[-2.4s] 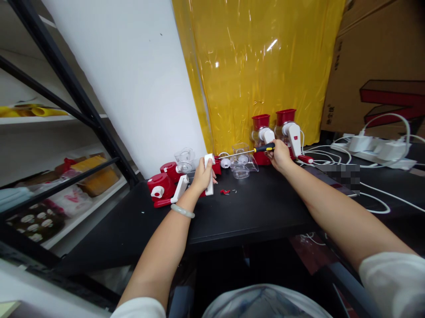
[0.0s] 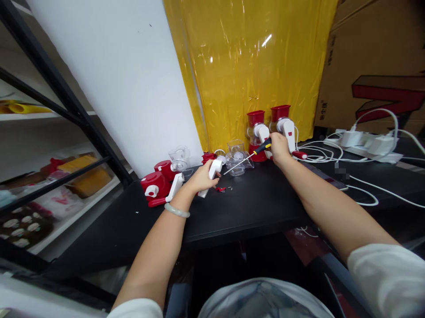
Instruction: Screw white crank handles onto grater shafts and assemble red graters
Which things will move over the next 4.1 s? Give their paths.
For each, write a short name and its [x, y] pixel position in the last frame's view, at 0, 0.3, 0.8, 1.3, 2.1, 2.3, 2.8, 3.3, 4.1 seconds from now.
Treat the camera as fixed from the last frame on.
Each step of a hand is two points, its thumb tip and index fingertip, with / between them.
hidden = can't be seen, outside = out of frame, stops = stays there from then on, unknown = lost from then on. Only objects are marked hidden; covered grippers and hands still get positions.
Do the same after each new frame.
black and yellow screwdriver: [251, 155] [251, 157] [251, 156] [251, 156] [247, 146] [246, 148] [244, 148] [238, 147] [238, 149]
white crank handle: [211, 176] [212, 176] [212, 178] [212, 182] [204, 160] [203, 161] [196, 161] [191, 160] [195, 161]
left hand: [218, 180]/[219, 166] [220, 181]/[221, 168] [221, 181]/[222, 169] [220, 186]/[221, 176] [213, 158]/[205, 150] [212, 158]/[202, 154] [206, 156]/[194, 154] [198, 155]/[188, 153] [201, 164]/[194, 153]
right hand: [268, 133]/[271, 139] [267, 134]/[270, 139] [268, 136]/[267, 139] [268, 134]/[270, 139] [278, 123]/[272, 135] [276, 126]/[270, 136] [273, 126]/[269, 137] [260, 129]/[262, 135] [257, 130]/[259, 141]

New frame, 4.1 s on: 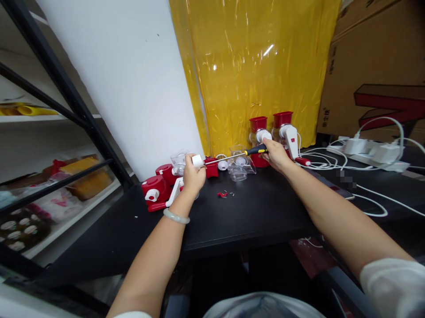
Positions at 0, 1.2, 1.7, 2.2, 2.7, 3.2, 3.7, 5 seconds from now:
white crank handle: [197, 165] [200, 166] [200, 172] [199, 170] [200, 169] [202, 175] [201, 172] [203, 181]
left hand: [203, 168]/[197, 157] [205, 170]/[204, 157] [206, 170]/[203, 159] [205, 170]/[201, 159] [204, 170]/[202, 158] [207, 172]/[204, 162] [206, 170]/[203, 159] [210, 175]/[208, 167]
right hand: [260, 136]/[262, 147] [259, 144]/[264, 152] [262, 139]/[262, 149] [257, 146]/[262, 154] [259, 148]/[263, 157] [257, 147]/[262, 154] [258, 147]/[264, 158] [259, 144]/[264, 150]

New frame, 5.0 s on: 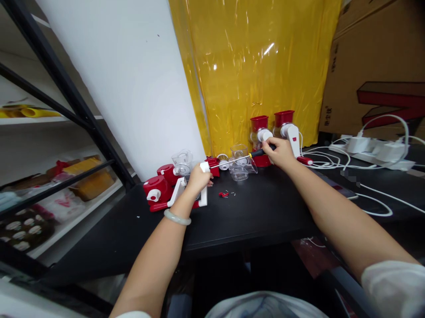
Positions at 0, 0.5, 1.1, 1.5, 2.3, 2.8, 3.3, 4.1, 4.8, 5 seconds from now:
white crank handle: [204, 181] [199, 170] [202, 178] [201, 172] [200, 173] [198, 173] [200, 178] [200, 174] [198, 169] [201, 172]
left hand: [211, 175]/[209, 167] [204, 170]/[201, 157] [208, 173]/[204, 164] [205, 171]/[203, 161] [206, 170]/[202, 160] [204, 169]/[199, 158] [205, 172]/[201, 163] [205, 169]/[200, 160] stops
right hand: [260, 143]/[265, 150] [257, 144]/[262, 157] [259, 138]/[260, 145] [255, 145]/[262, 155] [261, 135]/[261, 146] [257, 142]/[260, 143] [260, 147]/[259, 143] [260, 141]/[261, 139] [257, 139]/[262, 151] [258, 138]/[263, 147]

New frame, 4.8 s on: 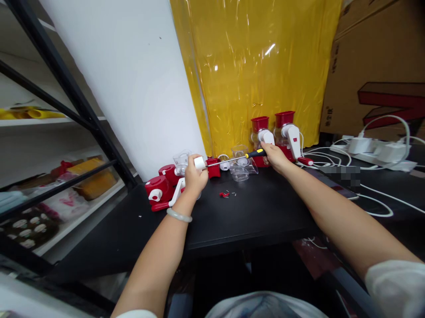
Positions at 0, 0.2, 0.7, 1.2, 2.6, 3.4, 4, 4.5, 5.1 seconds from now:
white crank handle: [199, 170] [202, 172] [201, 172] [202, 172] [203, 177] [203, 178] [202, 175] [203, 168] [202, 173]
right hand: [258, 140]/[263, 152] [259, 139]/[264, 147] [262, 138]/[261, 147] [260, 142]/[262, 144] [264, 136]/[262, 149] [263, 137]/[263, 146] [263, 144]/[264, 144] [271, 134]/[262, 149] [270, 139]/[266, 142]

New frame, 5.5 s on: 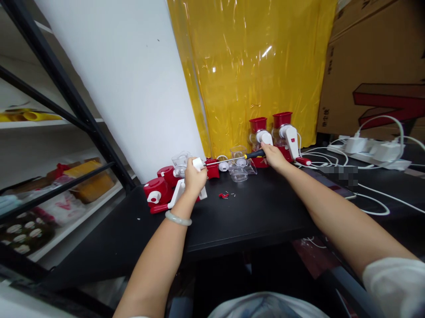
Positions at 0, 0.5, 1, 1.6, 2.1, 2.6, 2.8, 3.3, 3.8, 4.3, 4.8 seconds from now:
white crank handle: [200, 176] [204, 176] [202, 172] [202, 168] [199, 167] [197, 166] [196, 166] [193, 166] [196, 167] stops
left hand: [204, 169]/[199, 160] [209, 171]/[205, 162] [209, 171]/[204, 161] [212, 164]/[204, 160] [209, 163]/[201, 158] [206, 162]/[198, 157] [205, 162]/[197, 157] [202, 162]/[193, 156] [204, 162]/[196, 157] stops
right hand: [259, 140]/[260, 153] [266, 144]/[265, 143] [261, 139]/[262, 145] [264, 136]/[263, 145] [264, 144]/[260, 144] [261, 138]/[260, 149] [260, 139]/[260, 147] [261, 139]/[257, 148] [264, 140]/[260, 141] [263, 146]/[262, 139] [261, 147]/[262, 143]

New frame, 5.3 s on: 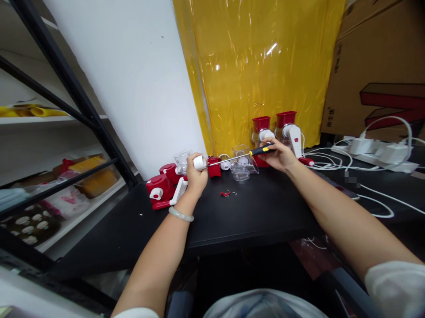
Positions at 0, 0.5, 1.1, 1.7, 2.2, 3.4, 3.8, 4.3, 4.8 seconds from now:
white crank handle: [199, 165] [200, 165] [201, 165] [202, 166] [202, 164] [202, 171] [204, 173] [207, 178] [208, 180]
left hand: [208, 162]/[200, 156] [207, 162]/[201, 156] [207, 163]/[201, 155] [207, 164]/[204, 156] [206, 166]/[204, 156] [207, 168]/[203, 157] [208, 169]/[204, 157] [213, 171]/[208, 160] [216, 173]/[210, 164]

